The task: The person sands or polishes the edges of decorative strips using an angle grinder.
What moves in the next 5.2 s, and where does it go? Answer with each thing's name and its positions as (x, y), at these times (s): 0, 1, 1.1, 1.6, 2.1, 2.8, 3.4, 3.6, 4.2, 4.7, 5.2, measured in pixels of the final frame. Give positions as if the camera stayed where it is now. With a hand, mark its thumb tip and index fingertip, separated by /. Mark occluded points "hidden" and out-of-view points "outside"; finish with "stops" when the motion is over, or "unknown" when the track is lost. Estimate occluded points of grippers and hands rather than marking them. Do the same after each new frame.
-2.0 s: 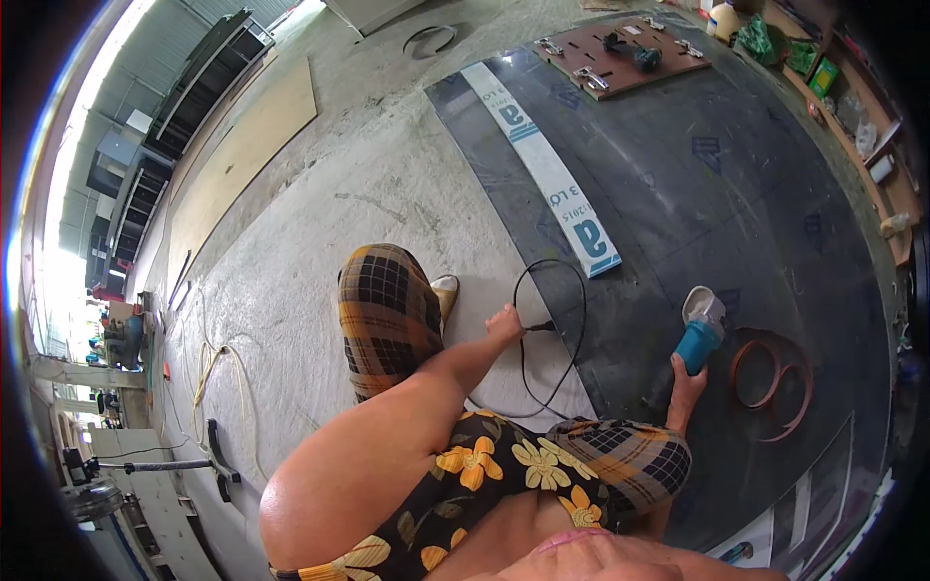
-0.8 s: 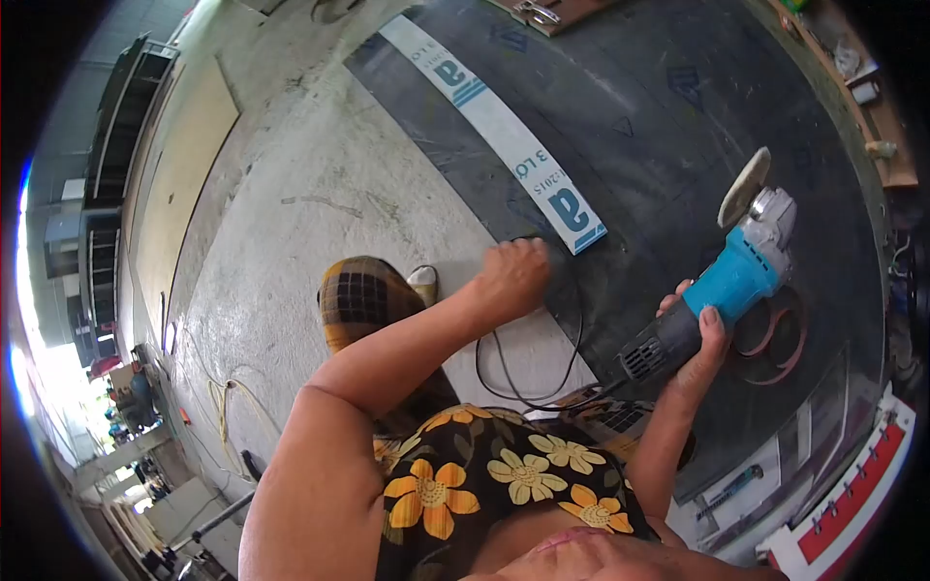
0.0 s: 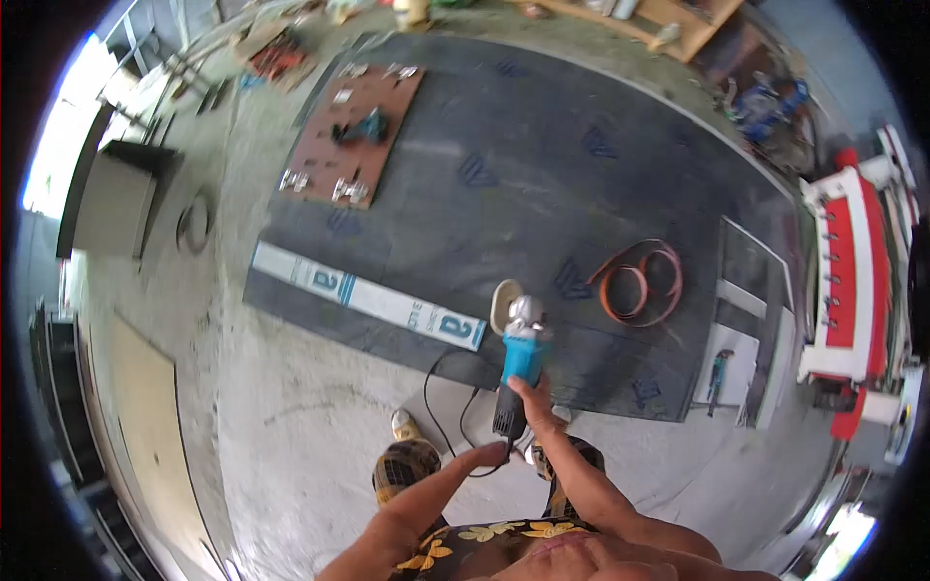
teal angle grinder: (520, 360) (757, 449) (768, 454) (773, 450) (756, 449) (625, 481) (456, 415) (366, 363) (195, 327) (176, 342) (151, 282)
black power cord: (432, 399) (564, 480) (564, 482) (446, 551) outside outside hidden hidden hidden hidden (75, 467)
left hand: (511, 459)/(513, 460) (376, 470)/(362, 481) (324, 463)/(305, 475) (164, 548)/(153, 539) unknown
right hand: (509, 380)/(516, 364) (771, 438)/(750, 431) (783, 443)/(763, 435) (789, 438)/(775, 427) (777, 428)/(757, 423) (628, 469)/(599, 454) (424, 392)/(420, 401) (324, 337)/(335, 356) (179, 315)/(196, 333) (159, 328)/(182, 343) (138, 278)/(160, 288)

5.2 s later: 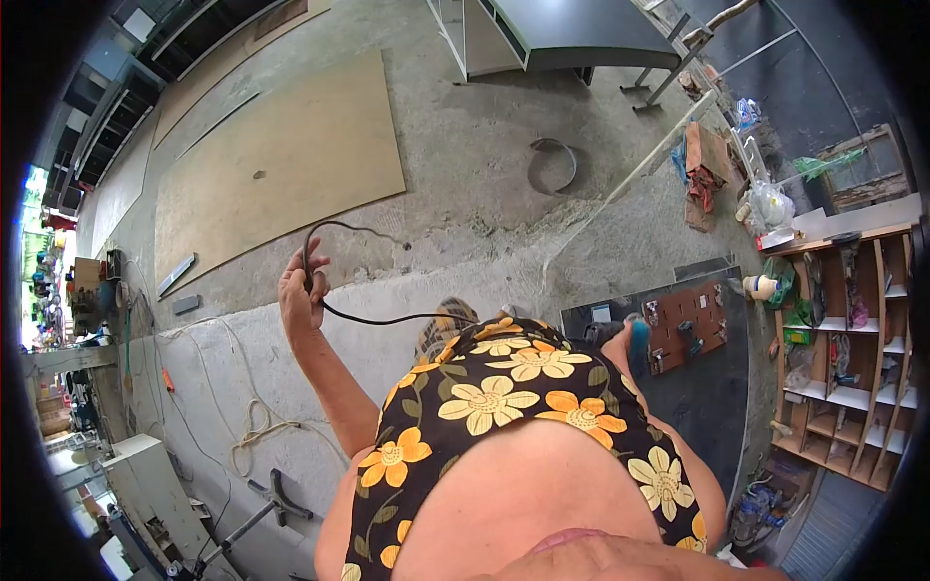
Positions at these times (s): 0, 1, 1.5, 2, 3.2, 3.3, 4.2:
teal angle grinder: (629, 340) (550, 121) (501, 54) (505, 51) (487, 43) (484, 38) (457, 16)
black power cord: (385, 322) (429, 162) (459, 119) (467, 114) (477, 114) (476, 109) (483, 109)
left hand: (306, 273)/(315, 242) (353, 141)/(357, 137) (376, 128)/(377, 129) (386, 127)/(388, 129) (402, 141)/(403, 143) stops
right hand: (627, 320)/(615, 327) (559, 135)/(559, 111) (520, 55)/(506, 41) (522, 49)/(511, 39) (500, 38)/(491, 32) (497, 33)/(488, 28) (468, 13)/(462, 7)

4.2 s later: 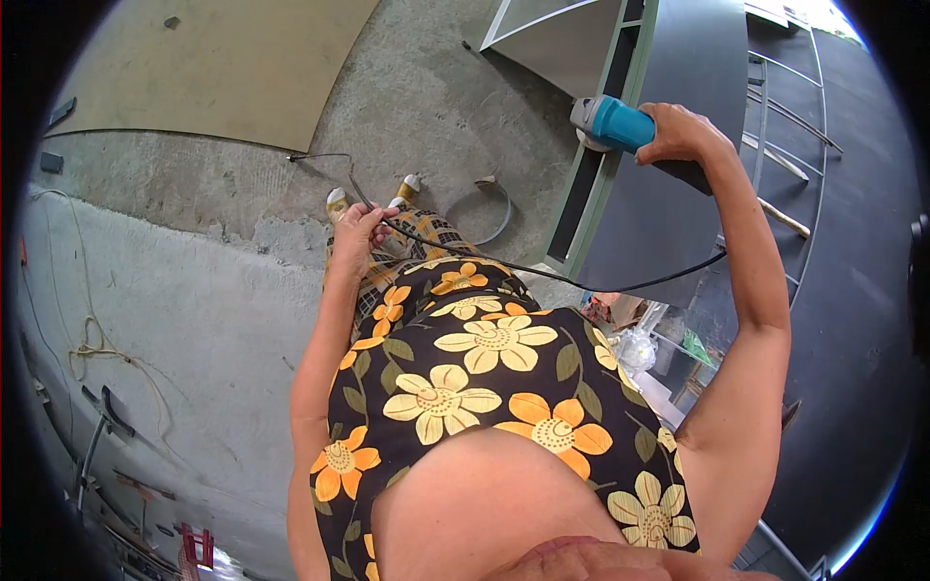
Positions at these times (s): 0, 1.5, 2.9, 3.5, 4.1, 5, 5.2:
teal angle grinder: (628, 129) (629, 200) (646, 210) (667, 179) (689, 153) (721, 96) (737, 84)
black power cord: (516, 267) (486, 243) (501, 236) (519, 217) (582, 201) (661, 116) (681, 81)
left hand: (377, 207)/(377, 207) (329, 188)/(321, 181) (351, 191)/(340, 182) (367, 179)/(367, 172) (426, 176)/(428, 169) (307, 43)/(310, 45) (332, 4)/(335, 6)
right hand: (647, 164)/(645, 119) (648, 239)/(648, 187) (661, 249)/(662, 202) (682, 220)/(684, 180) (703, 200)/(708, 160) (737, 146)/(743, 109) (752, 131)/(759, 100)

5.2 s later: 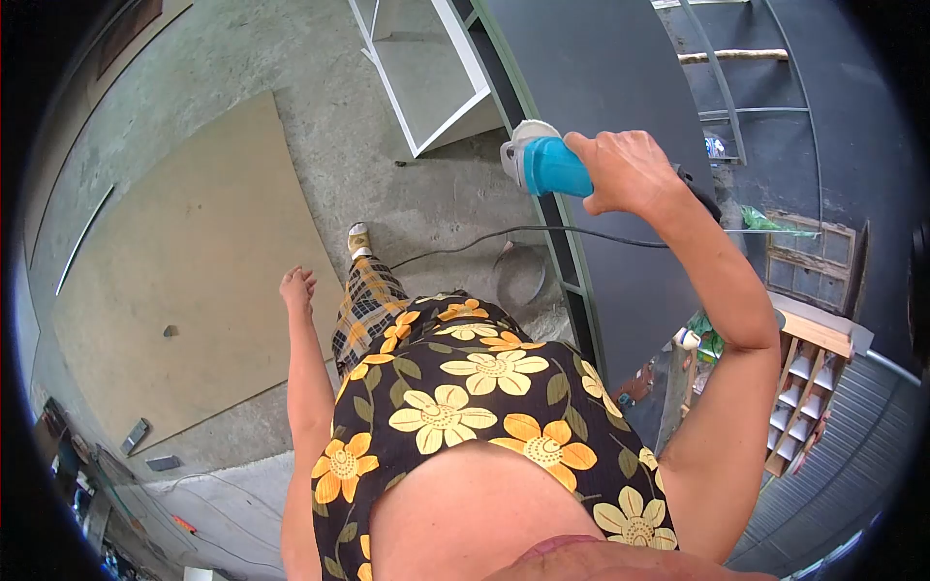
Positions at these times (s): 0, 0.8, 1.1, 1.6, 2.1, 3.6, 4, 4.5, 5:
teal angle grinder: (564, 168) (524, 80) (509, 55) (516, 79) (538, 83) (609, 308) (596, 372) (597, 437) (627, 436)
black power cord: (523, 228) (492, 173) (480, 157) (479, 172) (495, 180) (569, 292) (567, 321) (571, 351) (594, 383)
left hand: (298, 269)/(300, 265) (290, 274)/(292, 270) (291, 272)/(294, 269) (294, 275)/(298, 272) (298, 273)/(300, 271) (334, 213)/(333, 212) (366, 207)/(365, 206) (390, 225)/(387, 224) (431, 273)/(427, 270)
right hand: (598, 201)/(590, 157) (565, 105)/(541, 61) (542, 78)/(532, 41) (554, 103)/(532, 58) (568, 112)/(559, 71) (586, 319)/(629, 306) (577, 376)/(611, 375) (587, 434)/(603, 436) (616, 444)/(631, 433)

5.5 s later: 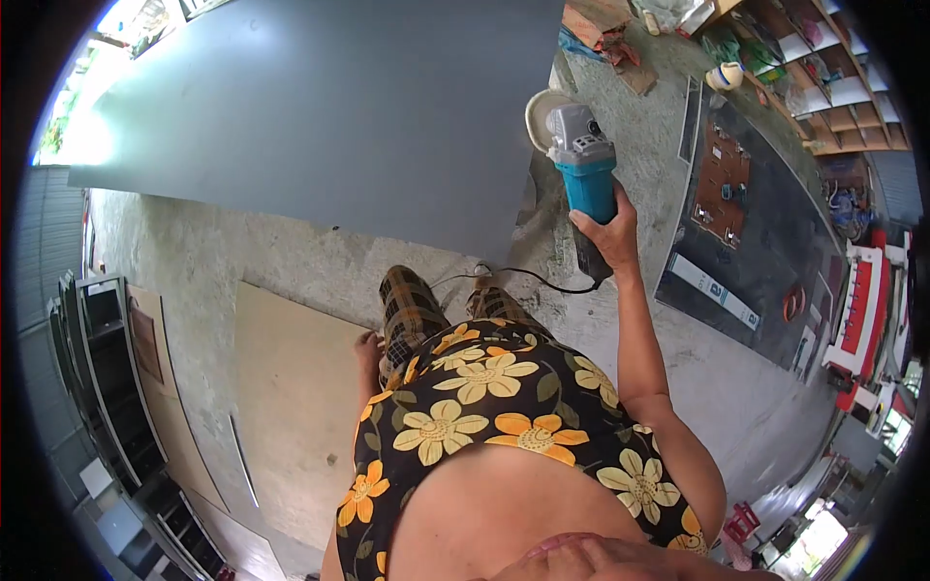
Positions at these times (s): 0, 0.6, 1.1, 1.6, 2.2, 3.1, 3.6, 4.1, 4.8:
teal angle grinder: (589, 187) (600, 145) (605, 62) (603, 12) (610, 66) (483, 277) (341, 290) (293, 290) (202, 263)
black power cord: (501, 269) (489, 286) (529, 220) (561, 134) (567, 166) (398, 350) (352, 368) (294, 334) (229, 288)
left hand: (372, 332)/(373, 327) (389, 327)/(388, 320) (407, 304)/(405, 293) (414, 294)/(411, 287) (419, 307)/(416, 300) (454, 372)/(445, 353) (416, 365)/(349, 325) (336, 373)/(295, 325) (215, 326)/(203, 288)
right hand: (574, 213)/(597, 173) (587, 173)/(608, 139) (600, 83)/(609, 60) (600, 24)/(607, 13) (612, 89)/(611, 60) (491, 316)/(488, 258) (343, 326)/(355, 275) (286, 319)/(298, 290) (188, 284)/(208, 264)

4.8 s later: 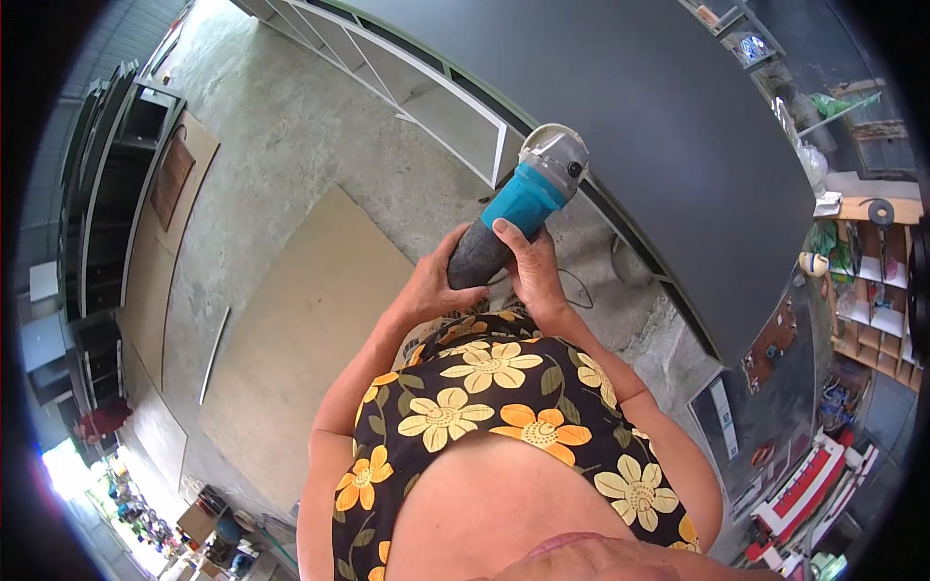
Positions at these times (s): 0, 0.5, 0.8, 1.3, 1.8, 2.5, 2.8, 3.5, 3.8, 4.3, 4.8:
teal angle grinder: (517, 206) (460, 146) (429, 117) (415, 94) (454, 95) (431, 93) (412, 79) (373, 48) (337, 26) (345, 37) (314, 15)
black power cord: (578, 280) (531, 188) (484, 144) (443, 149) (409, 155) (431, 148) (424, 149) (381, 103) (344, 88) (345, 82) (318, 61)
left hand: (482, 292)/(471, 226) (426, 231)/(418, 171) (398, 198)/(392, 146) (418, 173)/(390, 130) (463, 182)/(464, 137) (419, 170)/(422, 146) (404, 155)/(405, 134) (371, 116)/(376, 99) (352, 109)/(359, 94) (335, 94)/(345, 81) (314, 89)/(325, 79)
right hand: (504, 224)/(509, 207) (437, 158)/(452, 152) (404, 125)/(422, 123) (392, 103)/(414, 96) (442, 116)/(468, 81) (427, 115)/(441, 73) (408, 101)/(421, 64) (367, 66)/(383, 34) (331, 42)/(344, 13) (339, 52)/(351, 24) (308, 30)/(321, 4)

